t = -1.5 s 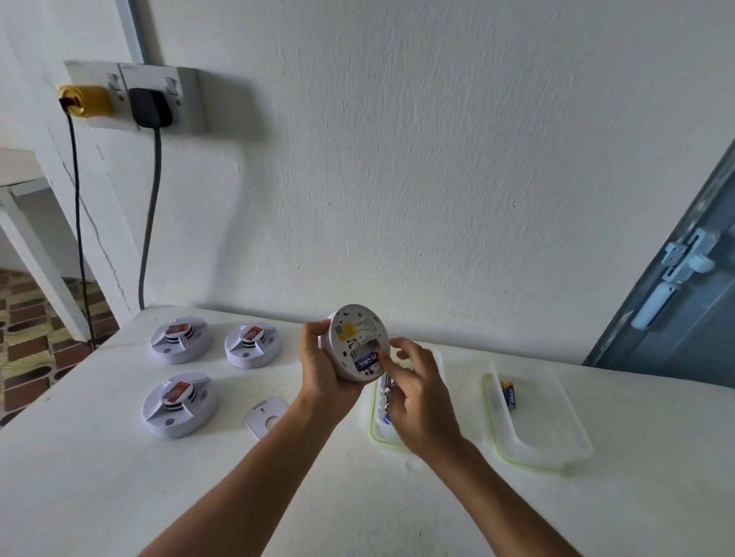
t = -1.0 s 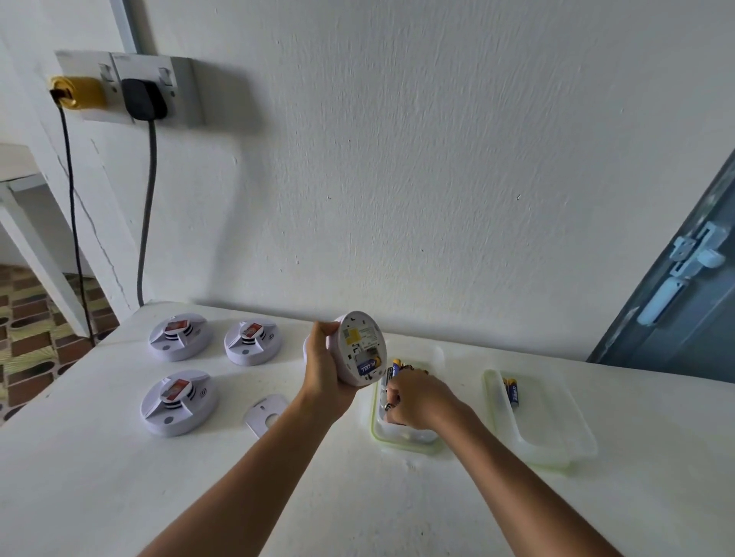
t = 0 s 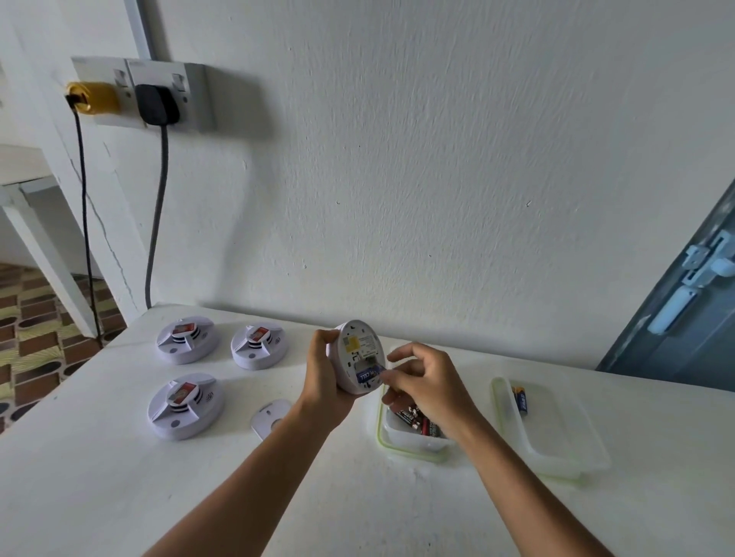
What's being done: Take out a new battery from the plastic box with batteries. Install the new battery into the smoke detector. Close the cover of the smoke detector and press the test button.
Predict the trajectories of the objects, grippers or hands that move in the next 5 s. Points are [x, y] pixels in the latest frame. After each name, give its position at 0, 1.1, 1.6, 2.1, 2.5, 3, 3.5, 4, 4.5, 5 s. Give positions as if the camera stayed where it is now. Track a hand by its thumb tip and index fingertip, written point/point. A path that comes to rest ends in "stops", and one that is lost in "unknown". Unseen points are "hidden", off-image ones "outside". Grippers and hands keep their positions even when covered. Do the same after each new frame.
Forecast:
white round smoke detector: [357, 357] [372, 352] [354, 361] [218, 414] [203, 442] [202, 445] [200, 446] [230, 437] [276, 461] [273, 451]
white detector cover plate: [271, 418] [271, 418] [271, 418] [275, 425] [264, 419] [208, 438] [204, 442] hidden hidden hidden
blue AA battery: [385, 377] [373, 362] [351, 370] [229, 418] [213, 445] hidden hidden hidden hidden hidden
left hand: [336, 334]/[367, 333] [348, 327]/[392, 328] [330, 335]/[376, 334] [196, 397]/[229, 386] [179, 436]/[223, 411] [186, 429]/[227, 410] [188, 430]/[229, 411] [237, 434]/[228, 386] [250, 459]/[248, 430] [240, 455]/[249, 433]
right hand: [383, 373]/[386, 363] [374, 351]/[388, 314] [360, 365]/[367, 325] [271, 429]/[284, 402] [268, 433]/[286, 394] [206, 454]/[210, 415] [183, 434]/[220, 412] [251, 393]/[228, 419] [286, 460]/[283, 415] [268, 494]/[281, 413]

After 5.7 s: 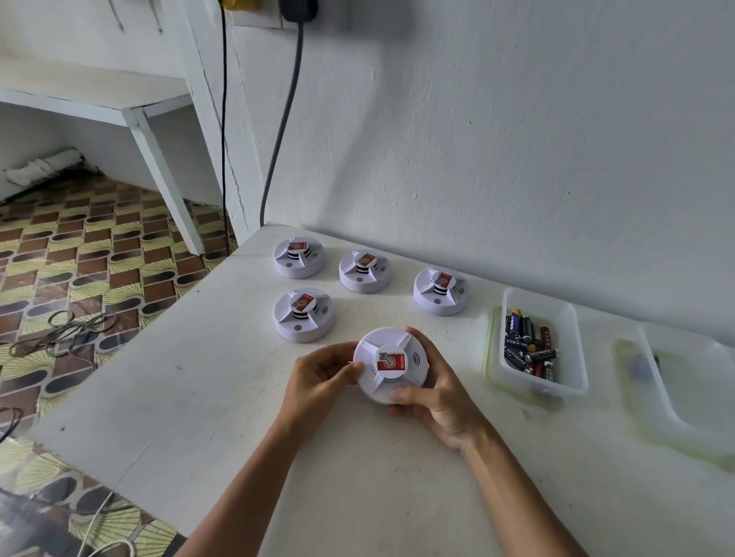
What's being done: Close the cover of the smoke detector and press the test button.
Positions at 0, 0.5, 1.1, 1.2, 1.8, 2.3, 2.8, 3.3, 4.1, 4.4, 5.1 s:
right hand: [389, 400]/[395, 334] [389, 398]/[395, 334] [390, 398]/[396, 334] [391, 398]/[395, 335] [390, 398]/[394, 336] [389, 395]/[394, 336] [444, 334]/[397, 328] [445, 332]/[398, 327] [435, 337]/[398, 331] stops

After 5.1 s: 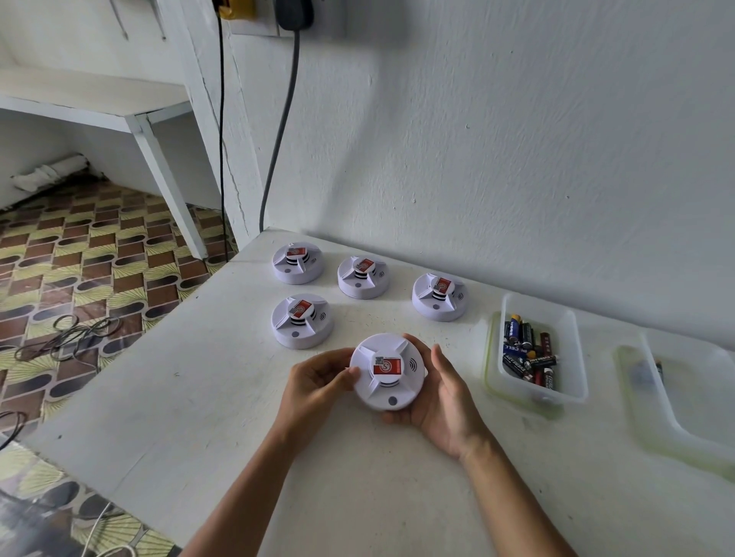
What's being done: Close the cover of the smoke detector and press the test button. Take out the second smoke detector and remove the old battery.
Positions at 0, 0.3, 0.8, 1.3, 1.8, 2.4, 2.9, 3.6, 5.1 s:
white round smoke detector: [387, 371] [387, 371] [388, 371] [386, 370] [387, 370] [379, 338] stops
white round smoke detector: [301, 319] [301, 319] [301, 319] [301, 319] [301, 319] [301, 319] [305, 316] [243, 296] [405, 274]
white detector cover plate: hidden hidden hidden hidden hidden hidden hidden [287, 307] [279, 324]
left hand: [358, 369]/[366, 352] [358, 369]/[365, 352] [357, 369]/[365, 352] [356, 368]/[362, 352] [358, 361]/[367, 347] [324, 307]/[331, 292] [330, 343]/[334, 301] [244, 270]/[283, 282] [387, 240]/[413, 250]
right hand: [426, 346]/[390, 338] [427, 343]/[391, 336] [427, 341]/[393, 336] [421, 342]/[392, 336] [375, 389]/[402, 341] [358, 365]/[387, 327] [352, 354]/[405, 319] [243, 309]/[276, 292] [449, 286]/[447, 286]

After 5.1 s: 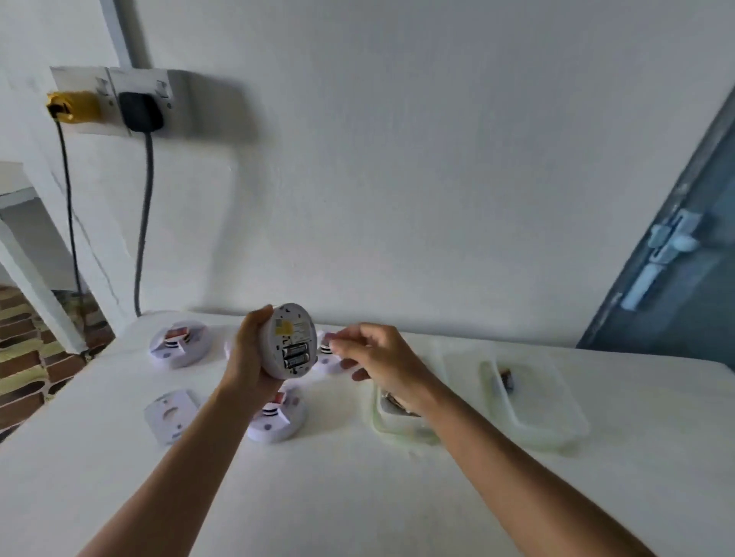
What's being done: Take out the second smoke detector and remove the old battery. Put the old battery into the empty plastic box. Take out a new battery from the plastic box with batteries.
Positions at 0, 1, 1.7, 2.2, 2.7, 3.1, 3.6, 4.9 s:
white round smoke detector: [287, 341] [561, 336] [566, 337] [540, 341] [514, 340] [515, 343] [498, 343] [406, 341]
black and silver AA battery: [296, 359] [532, 355] [530, 355] [533, 383] stops
black and silver AA battery: [295, 349] [564, 342] hidden hidden [523, 346] [530, 349] [542, 337] [551, 383]
left hand: [272, 310]/[299, 314] [528, 315]/[535, 309] [551, 322]/[535, 303] [519, 318]/[521, 319] [482, 316]/[501, 322] [485, 318]/[499, 326] [467, 315]/[477, 320] [384, 315]/[400, 320]
right hand: [331, 344]/[331, 344] [531, 361]/[539, 354] [530, 355]/[540, 353] [541, 358]/[531, 358] [508, 352]/[502, 341] [512, 355]/[500, 353] [523, 327]/[518, 328] [446, 378]/[428, 379]

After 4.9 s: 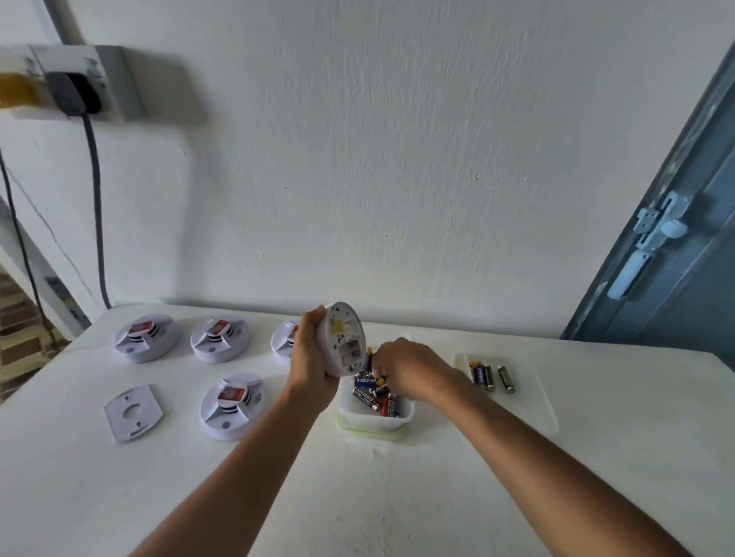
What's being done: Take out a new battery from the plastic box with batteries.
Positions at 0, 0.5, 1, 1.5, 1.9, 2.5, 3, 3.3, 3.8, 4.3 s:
white round smoke detector: [341, 339] [318, 337] [315, 336] [320, 335] [319, 329] [315, 334] [303, 342] [307, 340] [306, 339] [315, 333]
black AA battery: [371, 362] [371, 345] [362, 337] [344, 345] [335, 342] [327, 350] [316, 357] [320, 355] [318, 356] hidden
black AA battery: hidden hidden hidden hidden hidden hidden [355, 363] [350, 350] [328, 341] [328, 339]
left hand: [326, 311]/[344, 315] [301, 310]/[319, 313] [293, 309]/[321, 307] [299, 308]/[334, 308] [295, 305]/[329, 300] [292, 311]/[314, 308] [282, 317]/[306, 316] [285, 314]/[309, 314] [285, 312]/[316, 315] [293, 309]/[324, 308]
right hand: [396, 373]/[379, 375] [379, 355]/[361, 337] [368, 350]/[352, 325] [355, 343]/[347, 335] [353, 334]/[347, 333] [373, 361]/[362, 360] [362, 375]/[349, 359] [351, 360]/[344, 337] [319, 354]/[318, 331] [307, 348]/[348, 319]

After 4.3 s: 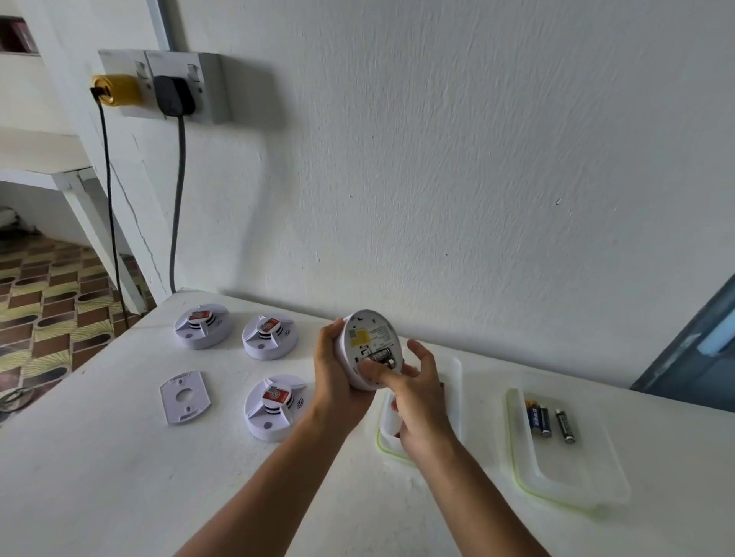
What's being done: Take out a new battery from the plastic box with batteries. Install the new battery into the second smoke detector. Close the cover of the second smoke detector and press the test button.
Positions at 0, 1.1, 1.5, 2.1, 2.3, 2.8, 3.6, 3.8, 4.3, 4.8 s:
white round smoke detector: [369, 349] [369, 347] [376, 365] [101, 395] [74, 418] [44, 423] [54, 426] [52, 428] [117, 423] [142, 422]
white detector cover plate: [184, 396] [184, 396] [184, 396] [184, 396] [173, 389] [139, 392] [82, 419] [81, 423] hidden hidden
black AA battery: hidden [370, 372] [380, 391] [115, 408] [88, 429] [56, 437] hidden hidden hidden hidden
black AA battery: [380, 356] [370, 358] [374, 376] [112, 398] [85, 420] [54, 426] hidden hidden hidden hidden
left hand: [350, 322]/[381, 324] [338, 312]/[389, 321] [348, 329]/[397, 334] [61, 373]/[127, 359] [37, 392]/[105, 391] [7, 408]/[95, 393] [28, 403]/[103, 392] [25, 408]/[103, 393] [123, 397]/[125, 352] [110, 431]/[130, 404]
right hand: [359, 363]/[402, 337] [378, 360]/[400, 319] [385, 369]/[404, 325] [208, 376]/[201, 371] [157, 407]/[181, 391] [111, 403]/[157, 368] [47, 414]/[98, 407] [56, 409]/[97, 406] [145, 383]/[103, 397] [133, 454]/[160, 389]

